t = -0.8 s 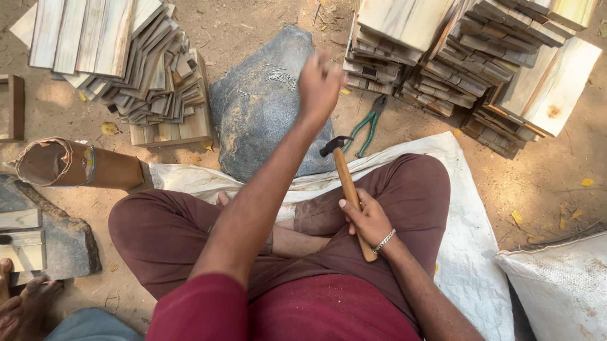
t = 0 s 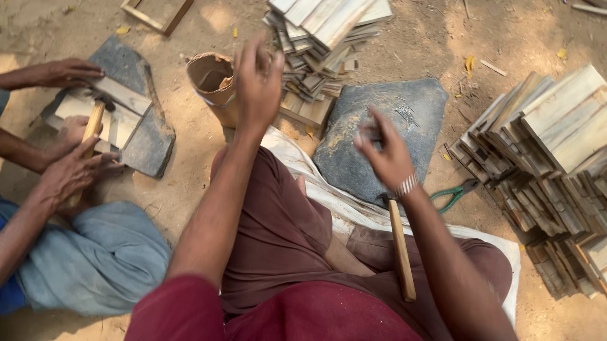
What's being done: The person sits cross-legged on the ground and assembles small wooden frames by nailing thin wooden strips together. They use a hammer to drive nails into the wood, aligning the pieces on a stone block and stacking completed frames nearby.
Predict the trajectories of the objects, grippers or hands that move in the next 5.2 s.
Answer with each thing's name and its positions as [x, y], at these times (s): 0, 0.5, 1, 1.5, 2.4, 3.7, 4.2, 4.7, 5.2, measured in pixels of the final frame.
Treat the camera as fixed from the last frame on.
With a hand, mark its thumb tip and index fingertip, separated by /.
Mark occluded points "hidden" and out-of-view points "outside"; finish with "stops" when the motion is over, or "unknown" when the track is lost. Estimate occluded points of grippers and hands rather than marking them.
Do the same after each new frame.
wooden-handled hammer: [399, 242] [399, 242] [399, 242] [399, 242] [399, 242] [399, 242] [399, 242] [450, 195] [462, 191]
bunch of pale wooden strips: [329, 16] [300, 7] [363, 104] [367, 157] [371, 151] [366, 151] [367, 146] stops
left hand: [278, 59]/[263, 38] [278, 28]/[253, 17] [338, 146]/[312, 126] [346, 170]/[330, 155] [360, 184]/[378, 134] [353, 170]/[333, 127] [345, 164]/[337, 152] [379, 116]/[377, 114] [387, 97]/[397, 93]
right hand: [356, 140]/[370, 106] [318, 50]/[329, 43] [359, 164]/[381, 157] [347, 188]/[377, 182] [379, 220]/[404, 195] [388, 179]/[416, 162] [392, 178]/[402, 165] [403, 217]/[416, 198] [413, 216]/[418, 205]

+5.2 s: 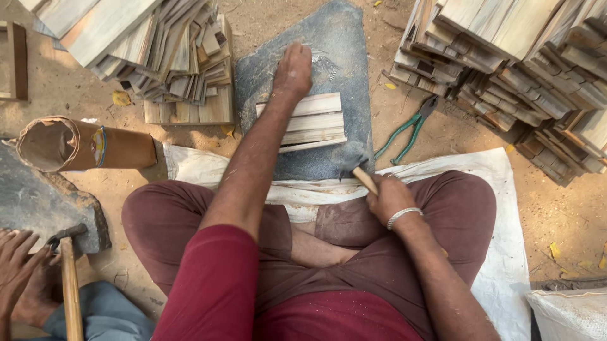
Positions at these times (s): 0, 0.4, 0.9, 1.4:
wooden-handled hammer: [374, 189] [321, 270] [291, 238] [258, 245]
left hand: [298, 67]/[307, 58] [287, 138]/[287, 136] [296, 147]/[296, 148] [298, 148]/[298, 149]
right hand: [370, 193]/[373, 177] [371, 204]/[364, 193] [339, 190]/[352, 187] [341, 191]/[349, 182]

